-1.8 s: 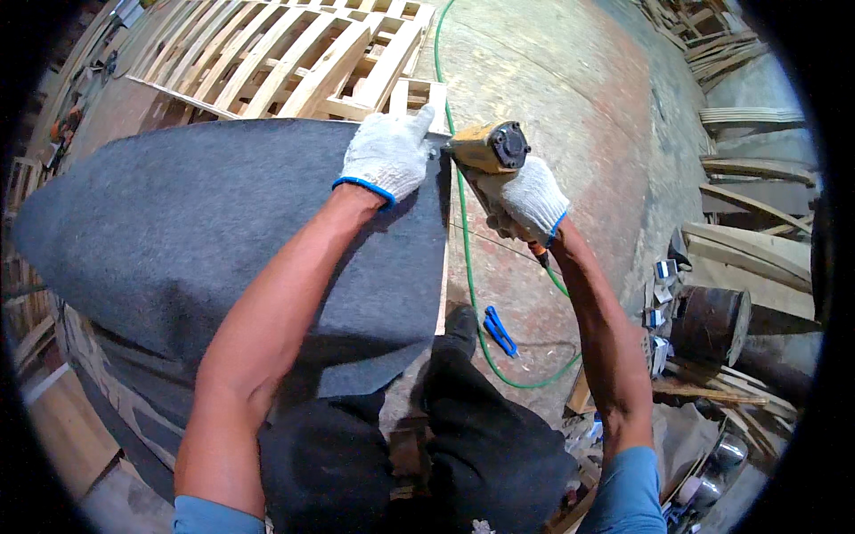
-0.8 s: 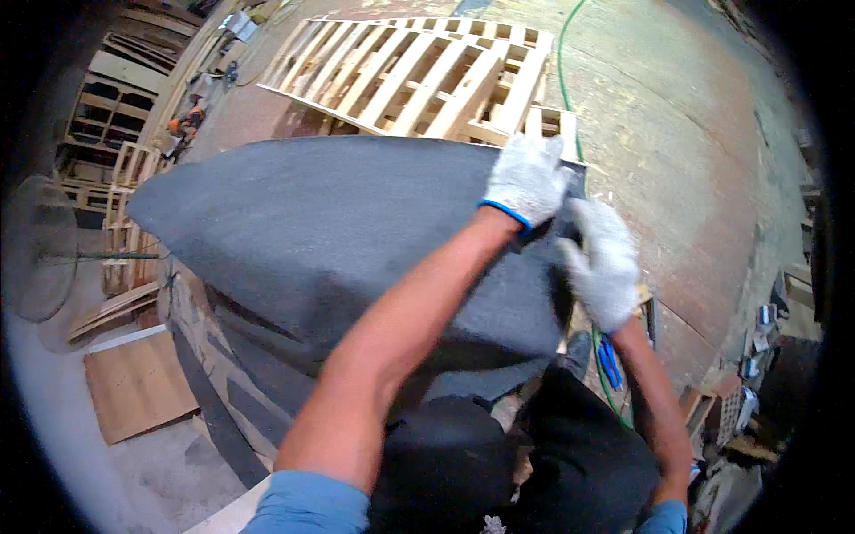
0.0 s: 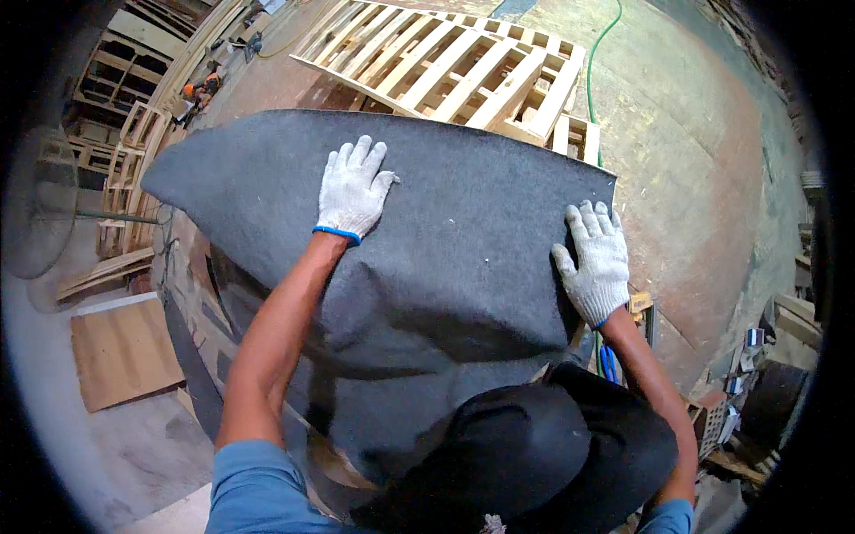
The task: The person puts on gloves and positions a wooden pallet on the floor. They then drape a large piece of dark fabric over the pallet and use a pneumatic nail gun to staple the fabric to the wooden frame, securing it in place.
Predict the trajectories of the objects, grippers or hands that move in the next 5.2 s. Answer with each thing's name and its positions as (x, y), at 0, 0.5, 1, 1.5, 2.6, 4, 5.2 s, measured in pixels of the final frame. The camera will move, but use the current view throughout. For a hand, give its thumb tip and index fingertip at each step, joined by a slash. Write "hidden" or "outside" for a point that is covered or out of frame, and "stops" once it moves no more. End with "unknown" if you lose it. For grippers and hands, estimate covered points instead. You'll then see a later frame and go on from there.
large dark gray fabric: (394, 260) (375, 274) (375, 242) (369, 240) (363, 259) (347, 290) (367, 310)
wooden pallet frame with plywood edge: (481, 131) (481, 131) (443, 128) (433, 133) (441, 157) (421, 153) (497, 189)
left hand: (385, 174)/(380, 147) (355, 301)/(344, 263) (409, 275)/(404, 244) (401, 290)/(396, 253) (289, 323)/(272, 302) (289, 466)/(284, 465) (386, 263)/(379, 232)
right hand: (560, 246)/(577, 208) (590, 217)/(600, 191) (517, 145)/(540, 158) (511, 162)/(545, 176) (582, 240)/(590, 246) (409, 265)/(417, 217) (415, 262)/(424, 215)

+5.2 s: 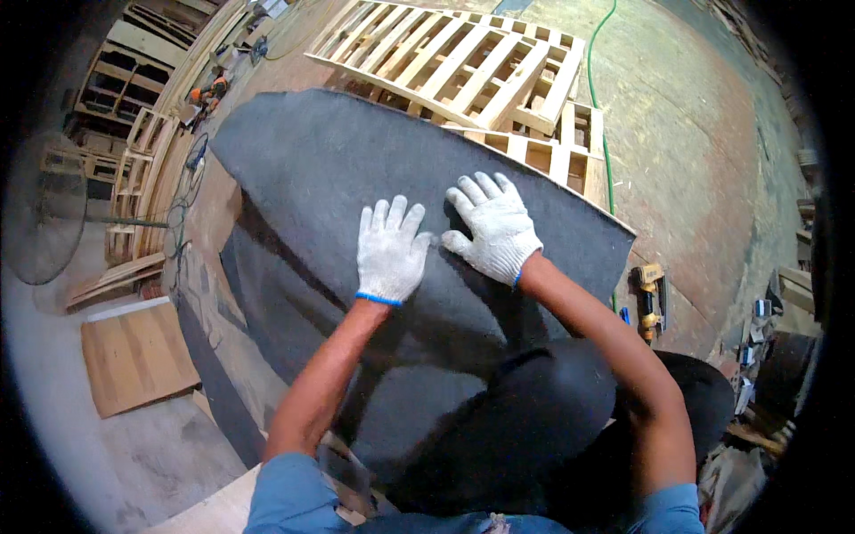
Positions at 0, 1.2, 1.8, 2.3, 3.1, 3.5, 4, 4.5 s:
large dark gray fabric: (407, 280) (405, 241) (405, 240) (411, 238) (428, 259) (439, 257) (430, 257) (433, 253)
wooden pallet frame with plywood edge: (521, 166) (453, 138) (452, 136) (441, 131) (469, 150) (501, 159) (485, 155) (481, 161)
left hand: (424, 235)/(417, 206) (392, 106)/(379, 114) (388, 109)/(381, 110) (384, 111)/(374, 117) (382, 108)/(379, 106) (381, 108)/(378, 108) (381, 110)/(376, 108) (383, 111)/(380, 102)
right hand: (452, 233)/(458, 189) (476, 183)/(487, 153) (475, 178)/(490, 152) (465, 173)/(470, 145) (513, 160)/(521, 148) (596, 198)/(594, 198) (598, 207)/(598, 208) (602, 225)/(603, 220)

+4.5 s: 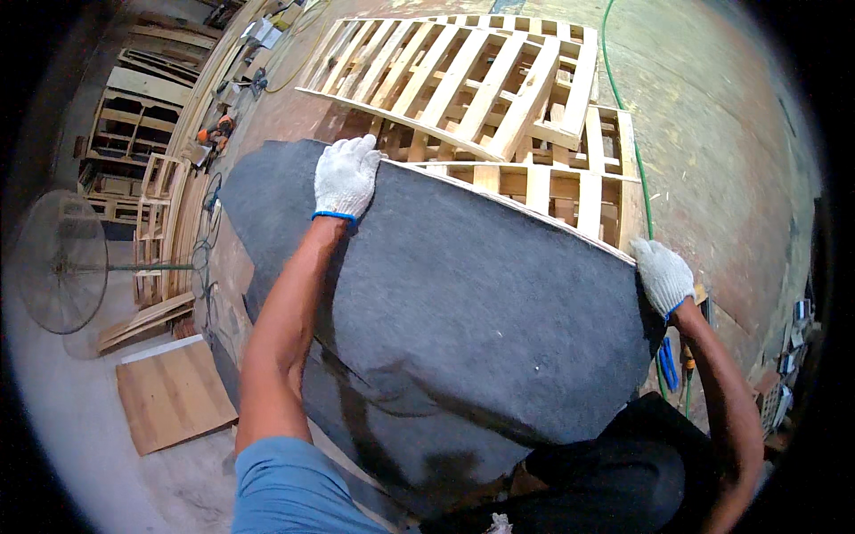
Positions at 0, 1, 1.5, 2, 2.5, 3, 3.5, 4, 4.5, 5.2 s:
yellow pneumatic nail gun: (699, 304) (699, 304) (699, 304) (699, 304) (691, 299) (694, 299) (746, 282) (234, 279) (319, 174) (313, 146)
large dark gray fabric: (448, 314) (438, 305) (437, 306) (446, 322) (426, 334) (442, 322) (427, 297) (404, 286) (398, 281) (386, 277)
wooden pallet frame with plywood edge: (494, 199) (479, 197) (477, 194) (502, 217) (486, 227) (500, 218) (493, 187) (472, 175) (397, 143) (603, 257)
left hand: (374, 152)/(370, 141) (319, 144)/(319, 143) (319, 145)/(324, 137) (302, 140)/(302, 133) (295, 136)/(289, 137) (303, 150)/(298, 142) (321, 150)/(308, 146) (318, 154)/(307, 151) (318, 151)/(313, 146) (308, 149)/(305, 148)
right hand: (639, 257)/(639, 249) (639, 263)/(634, 250) (642, 262)/(637, 247) (716, 300)/(718, 299) (690, 339)/(696, 332) (687, 321)/(692, 319) (760, 298)/(761, 288) (668, 284)/(673, 267) (391, 177)/(406, 182) (331, 154)/(341, 149)

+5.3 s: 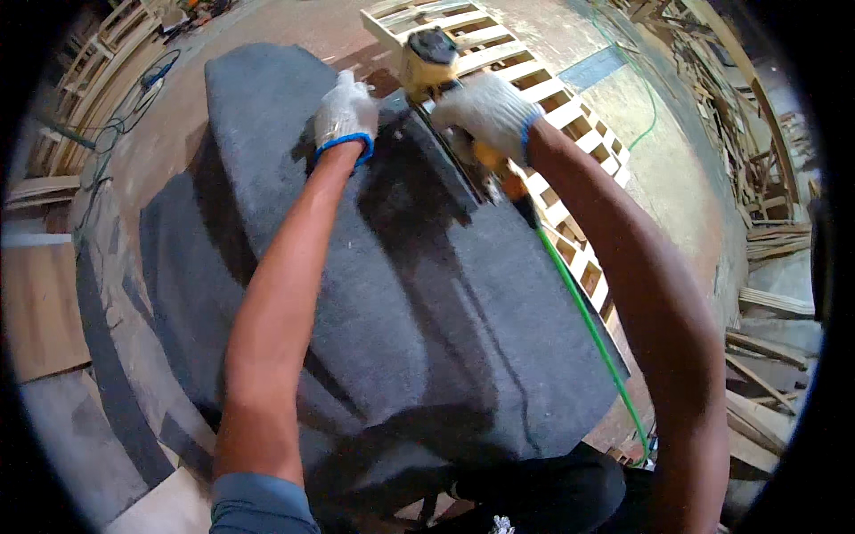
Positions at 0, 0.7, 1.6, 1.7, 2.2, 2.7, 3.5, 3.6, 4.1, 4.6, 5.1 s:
yellow pneumatic nail gun: (444, 101) (689, 439) (672, 401) (666, 389) (663, 387) (637, 416) (651, 380) (652, 380) (651, 378) (686, 340) (675, 323)
large dark gray fabric: (374, 276) (465, 355) (489, 366) (488, 367) (486, 369) (504, 375) (536, 353) (537, 352) (540, 349) (492, 333) (491, 330)
wooden pallet frame with plywood edge: (615, 342) (523, 266) (502, 234) (499, 231) (500, 229) (505, 237) (524, 200) (524, 202) (525, 209) (500, 189) (500, 186)
left hand: (361, 84)/(352, 79) (532, 199)/(540, 181) (595, 301)/(591, 292) (596, 302)/(590, 293) (603, 302)/(582, 291) (603, 305)/(590, 295) (604, 294)/(618, 282) (604, 293)/(617, 283) (611, 303)/(617, 297) (602, 267)/(591, 259) (601, 264)/(591, 256)
right hand: (458, 129)/(466, 129) (660, 446)/(661, 443) (635, 401)/(630, 397) (630, 392)/(626, 390) (625, 390)/(622, 389) (604, 429)/(600, 429) (616, 388)/(610, 385) (615, 388)/(610, 386) (612, 390)/(607, 391) (642, 354)/(640, 349) (631, 335)/(634, 333)

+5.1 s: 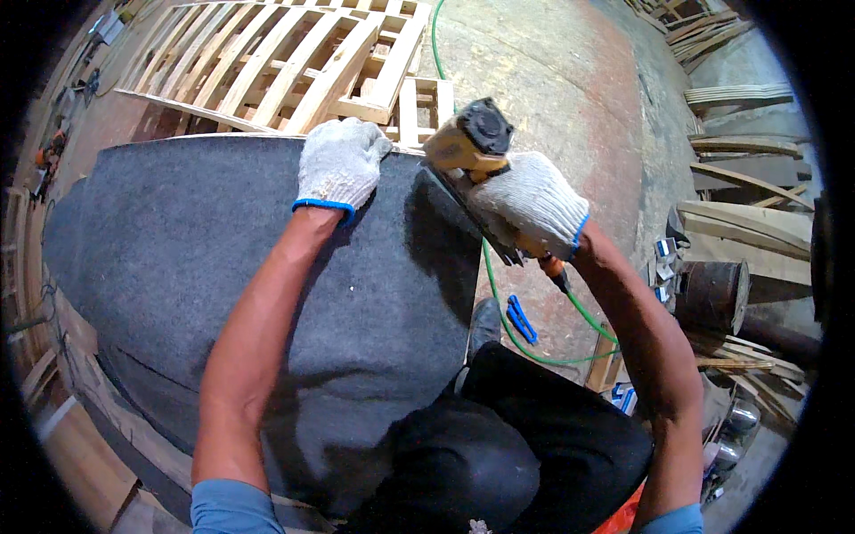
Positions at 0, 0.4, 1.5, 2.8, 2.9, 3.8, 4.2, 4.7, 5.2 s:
yellow pneumatic nail gun: (477, 163) (522, 269) (519, 271) (508, 254) (509, 252) (549, 285) (523, 272) (391, 220) (379, 157)
large dark gray fabric: (281, 294) (293, 299) (262, 330) (216, 344) (222, 346) (247, 344) (230, 355) (206, 342) (203, 330)
wooden pallet frame with plywood edge: (274, 135) (270, 136) (275, 149) (249, 139) stops
left hand: (388, 143)/(375, 141) (373, 142)/(361, 144) (355, 295)/(339, 241) (247, 316)/(218, 277) (246, 303)/(220, 265) (243, 293)/(207, 255) (281, 336)/(275, 293) (288, 343)/(293, 305) (290, 345)/(294, 307)
right hand: (480, 208)/(491, 200) (516, 295)/(522, 289) (515, 298)/(521, 289) (504, 271)/(517, 282) (506, 273)/(522, 280) (547, 306)/(553, 300) (531, 313)/(531, 303) (395, 263)/(413, 256) (395, 204)/(409, 202)

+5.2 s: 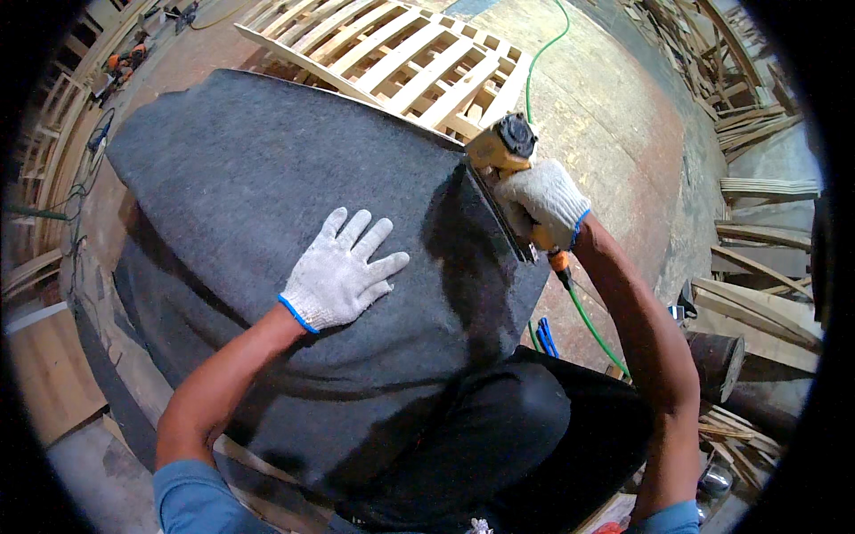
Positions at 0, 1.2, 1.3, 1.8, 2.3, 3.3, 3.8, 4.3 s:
yellow pneumatic nail gun: (505, 166) (498, 155) (503, 168) (509, 152) (507, 160) (509, 170) (484, 144) (477, 164)
large dark gray fabric: (307, 254) (311, 257) (311, 258) (329, 245) (328, 241) (325, 238) (319, 240) (303, 247)
right hand: (507, 201)/(516, 203) (488, 181)/(502, 193) (491, 188)/(503, 199) (512, 195)/(507, 190) (500, 190)/(512, 199) (509, 204)/(512, 202) (481, 175)/(494, 181) (472, 195)/(484, 200)

